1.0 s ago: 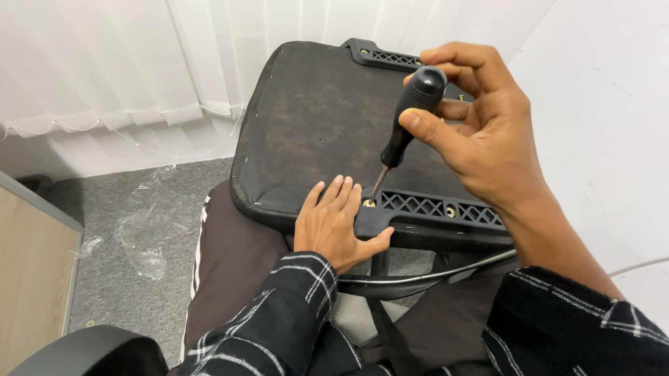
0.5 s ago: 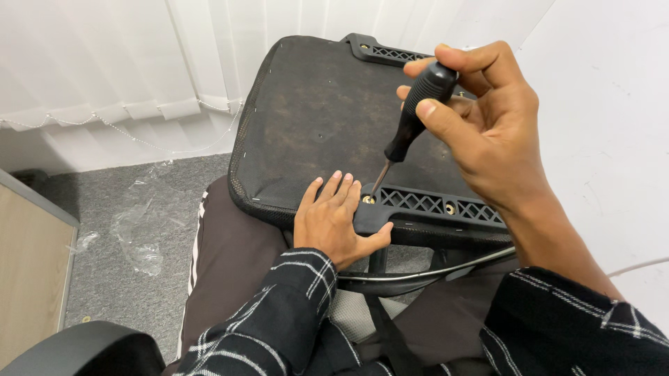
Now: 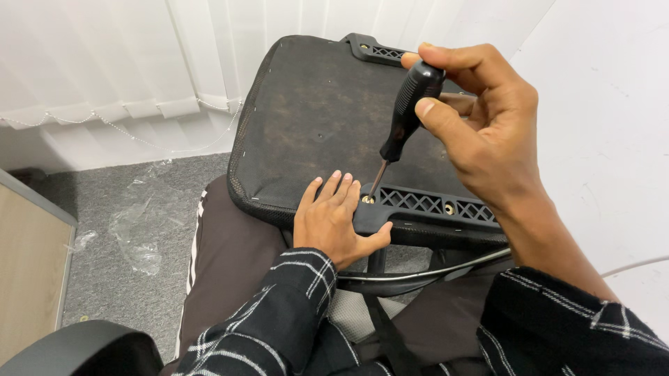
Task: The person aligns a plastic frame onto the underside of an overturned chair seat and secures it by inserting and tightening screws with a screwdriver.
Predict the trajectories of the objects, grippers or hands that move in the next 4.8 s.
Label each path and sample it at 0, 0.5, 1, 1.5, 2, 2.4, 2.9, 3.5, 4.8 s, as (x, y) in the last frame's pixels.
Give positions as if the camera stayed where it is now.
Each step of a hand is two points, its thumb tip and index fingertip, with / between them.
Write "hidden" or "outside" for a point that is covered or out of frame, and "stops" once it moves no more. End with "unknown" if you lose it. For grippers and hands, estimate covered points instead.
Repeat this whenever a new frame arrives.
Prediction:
right hand: (423, 103)/(426, 65) (420, 97)/(431, 62) (406, 101)/(422, 56) (407, 108)/(426, 60) (416, 103)/(422, 60) (406, 104)/(424, 65) (419, 94)/(415, 51) (399, 102)/(414, 52) (402, 100)/(418, 51)

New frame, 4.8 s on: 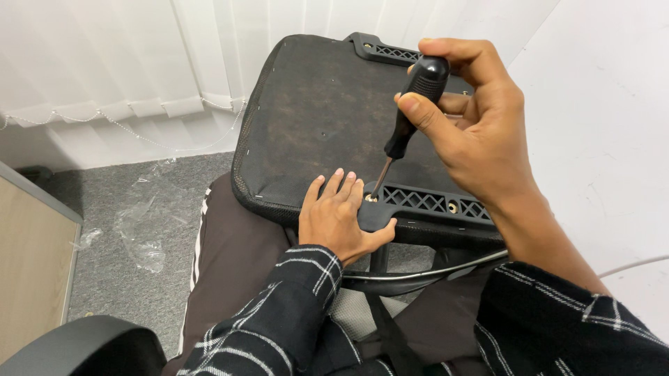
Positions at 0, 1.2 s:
right hand: (404, 99)/(420, 51) (409, 100)/(442, 62)

